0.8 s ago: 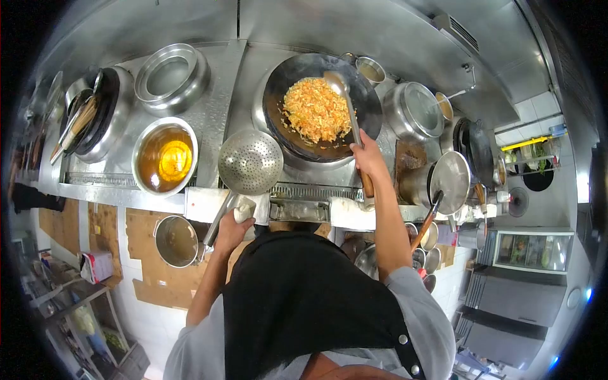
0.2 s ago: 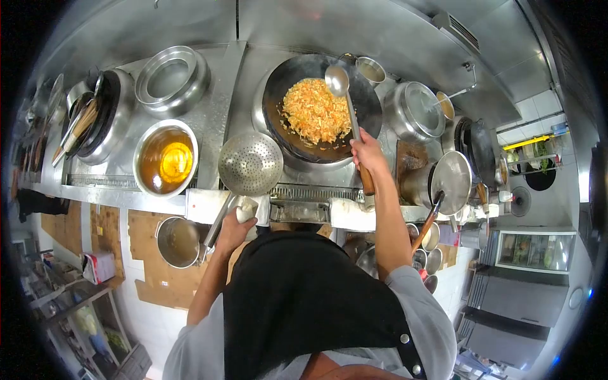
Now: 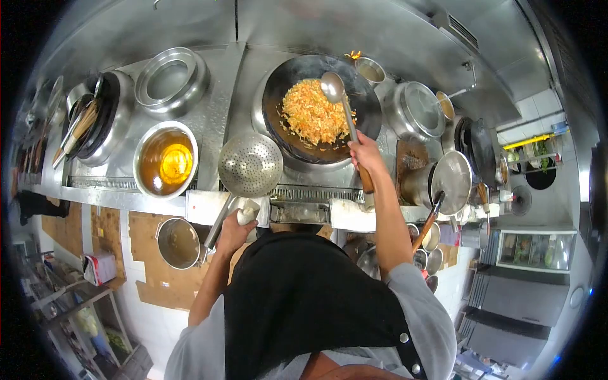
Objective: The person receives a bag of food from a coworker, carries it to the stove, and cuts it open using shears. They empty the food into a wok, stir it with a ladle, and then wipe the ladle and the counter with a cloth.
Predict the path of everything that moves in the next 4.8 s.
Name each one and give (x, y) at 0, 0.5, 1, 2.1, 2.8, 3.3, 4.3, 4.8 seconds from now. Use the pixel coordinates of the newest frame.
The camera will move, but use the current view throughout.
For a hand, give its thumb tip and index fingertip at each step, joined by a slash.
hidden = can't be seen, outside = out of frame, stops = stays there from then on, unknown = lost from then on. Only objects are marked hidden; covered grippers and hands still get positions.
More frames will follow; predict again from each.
steel ladle with wooden handle: (350, 122) (353, 122) (353, 115) (349, 137) (339, 133) (342, 146) stops
right hand: (350, 143)/(350, 128) (352, 143)/(356, 128) (351, 135)/(357, 121) (350, 168)/(350, 151) (338, 155)/(339, 140) (344, 173)/(344, 155) (346, 171)/(352, 152) (345, 175)/(350, 158)

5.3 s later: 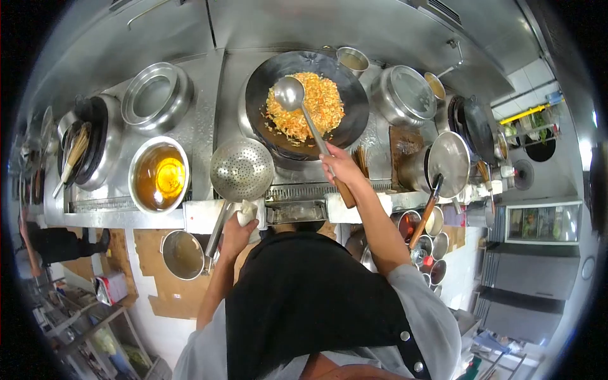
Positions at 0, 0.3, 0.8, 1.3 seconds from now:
steel ladle with wooden handle: (314, 131) (315, 138) (321, 146) (321, 146)
right hand: (322, 158)/(321, 141) (324, 163)/(321, 146) (329, 176)/(325, 161) (325, 171)/(326, 153)

